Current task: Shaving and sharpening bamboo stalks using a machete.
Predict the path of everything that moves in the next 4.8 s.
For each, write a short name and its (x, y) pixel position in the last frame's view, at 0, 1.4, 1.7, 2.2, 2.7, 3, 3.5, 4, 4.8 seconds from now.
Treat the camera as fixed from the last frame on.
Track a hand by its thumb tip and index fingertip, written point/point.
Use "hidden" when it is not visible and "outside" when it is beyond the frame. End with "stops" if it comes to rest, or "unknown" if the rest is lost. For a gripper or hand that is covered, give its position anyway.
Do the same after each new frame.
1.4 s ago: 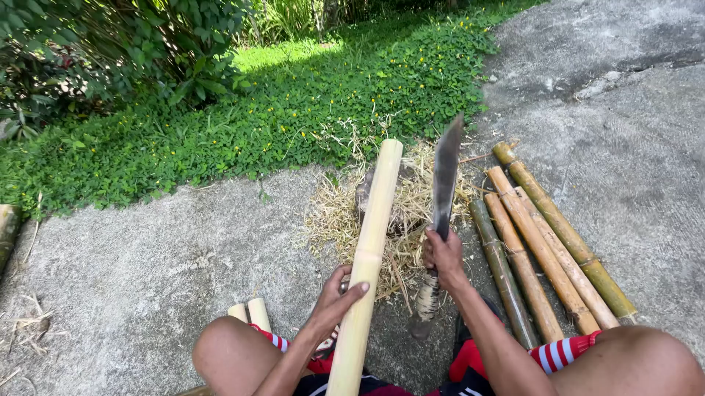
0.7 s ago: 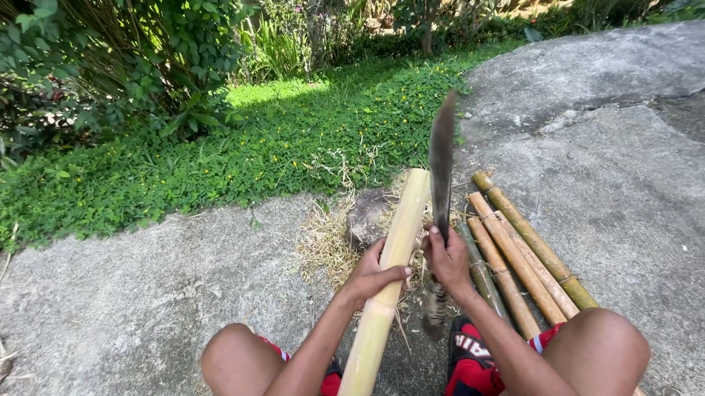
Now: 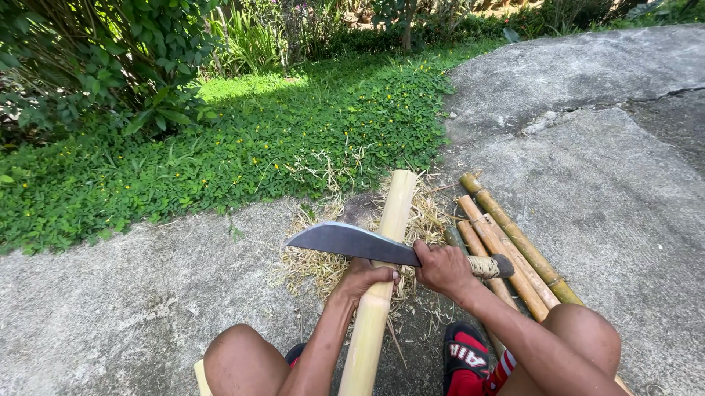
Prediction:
machete with wrapped handle: (397, 253) (415, 194) (394, 229) (401, 218) (415, 195) (394, 240) (403, 224) (403, 225) (408, 205)
pale shaved bamboo stalk: (380, 283) (382, 263) (381, 262) (380, 264) (381, 273) (381, 265) (382, 264) (382, 266) (383, 259)
left hand: (396, 275)/(395, 257) (392, 271)/(388, 236) (391, 268)/(389, 234) (391, 269)/(388, 238) stops
right hand: (420, 259)/(424, 253) (434, 201)/(437, 208) (417, 225)/(423, 233) (421, 217)/(427, 223) (430, 202)/(436, 210) (416, 243)/(419, 241) (420, 229)/(425, 228) (420, 226)/(427, 231) (428, 207)/(432, 216)

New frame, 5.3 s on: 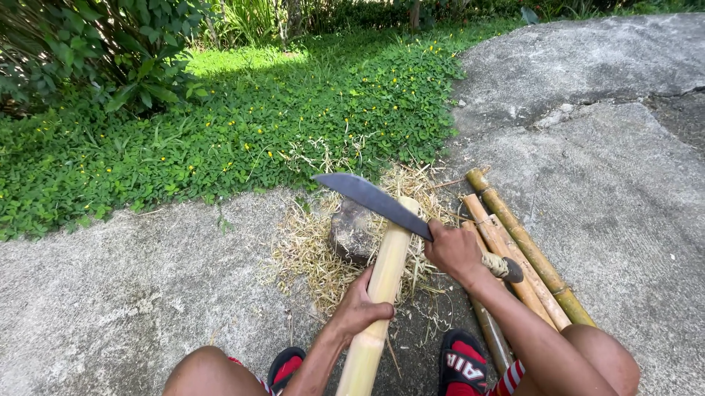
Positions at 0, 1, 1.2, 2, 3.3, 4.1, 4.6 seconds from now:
machete with wrapped handle: (414, 224) (424, 215) (401, 252) (396, 253) (421, 211) (406, 237) (398, 260)
right hand: (433, 232)/(438, 243) (441, 222)/(445, 232) (419, 255)/(426, 257) (420, 255)/(424, 258) (439, 226)/(442, 232) (425, 237)/(433, 246) (422, 264)/(424, 264)

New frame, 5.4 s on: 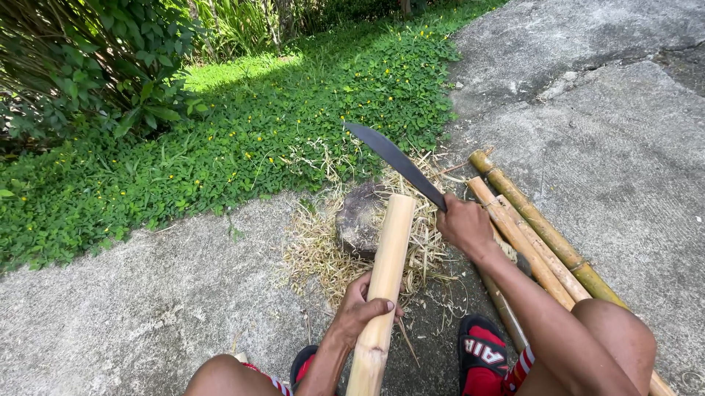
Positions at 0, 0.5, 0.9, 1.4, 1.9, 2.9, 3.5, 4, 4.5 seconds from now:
machete with wrapped handle: (434, 196) (394, 258) (430, 197) (388, 267) (410, 225) (387, 264) (383, 275) (385, 271) (387, 263)
pale shaved bamboo stalk: (383, 295) (375, 296) (383, 300) (373, 296) stops
left hand: (392, 304)/(390, 270) (390, 290)/(383, 266) (396, 304)/(386, 263) (374, 269)/(386, 265) (366, 272)/(382, 260) (371, 271)/(381, 271) (366, 268)/(384, 267) (359, 265)/(381, 266) (360, 266)/(380, 261)
right hand: (448, 208)/(447, 215) (418, 262)/(423, 262) (439, 212)/(442, 220) (412, 267)/(418, 266) (427, 235)/(429, 244) (409, 261)/(414, 260) (409, 268)/(413, 270) (410, 266)/(414, 268) (414, 259)/(416, 263)

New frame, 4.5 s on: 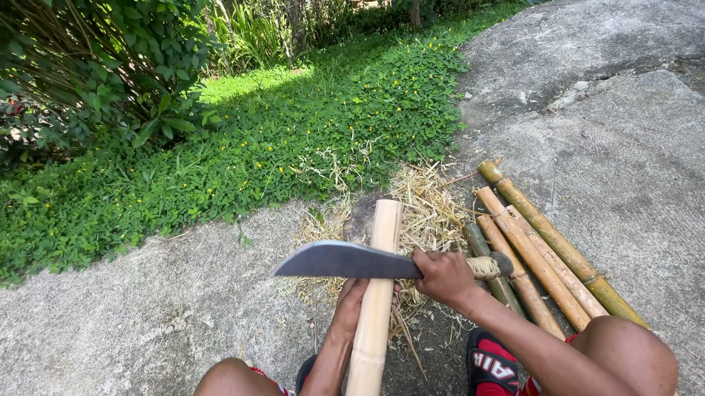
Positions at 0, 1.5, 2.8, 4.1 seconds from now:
machete with wrapped handle: (394, 266) (395, 267) (392, 277) (402, 244)
right hand: (422, 263)/(423, 267) (418, 260)/(425, 266) (418, 276)/(423, 273) (424, 241)/(431, 247)

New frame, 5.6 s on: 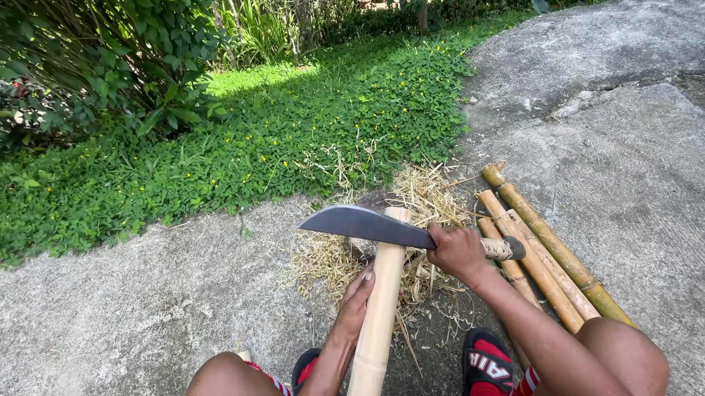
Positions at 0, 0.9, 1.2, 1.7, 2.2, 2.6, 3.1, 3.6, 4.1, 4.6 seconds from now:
machete with wrapped handle: (411, 235) (433, 210) (399, 257) (421, 219) (416, 223) (400, 263) (421, 222) (404, 256) (404, 259) (443, 201)
left hand: (370, 274)/(386, 256) (373, 283)/(380, 261) (369, 274)/(383, 263) (372, 279)/(373, 257) (375, 284)/(379, 260) (369, 277)/(380, 270) (377, 287)/(377, 262) (374, 277)/(388, 266) (374, 276)/(383, 256) (376, 283)/(383, 259)
right hand: (432, 241)/(437, 240) (443, 221)/(447, 231) (422, 255)/(427, 258) (441, 229)/(442, 236) (431, 232)/(436, 233) (420, 261)/(426, 262) (438, 229)/(442, 234) (426, 257)/(432, 254) (430, 257)/(434, 259) (454, 220)/(453, 225)

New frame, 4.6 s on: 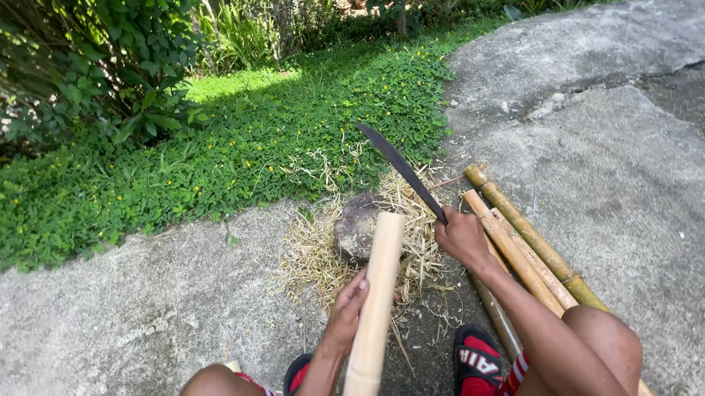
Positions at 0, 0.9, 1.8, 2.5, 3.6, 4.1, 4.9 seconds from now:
machete with wrapped handle: (434, 206) (419, 236) (416, 235) (401, 259) (386, 283) (429, 216) (407, 225)
left hand: (370, 284)/(377, 262) (364, 280)/(376, 263) (362, 279)/(373, 262) (360, 279)/(380, 266) (359, 276)/(384, 277) (363, 285)/(382, 269) (364, 278)/(377, 260)
right hand: (445, 224)/(443, 229) (433, 251)/(434, 259) (432, 248)/(431, 258) (422, 259)/(424, 269) (412, 278)/(415, 275) (438, 229)/(438, 236) (425, 233)/(431, 242)

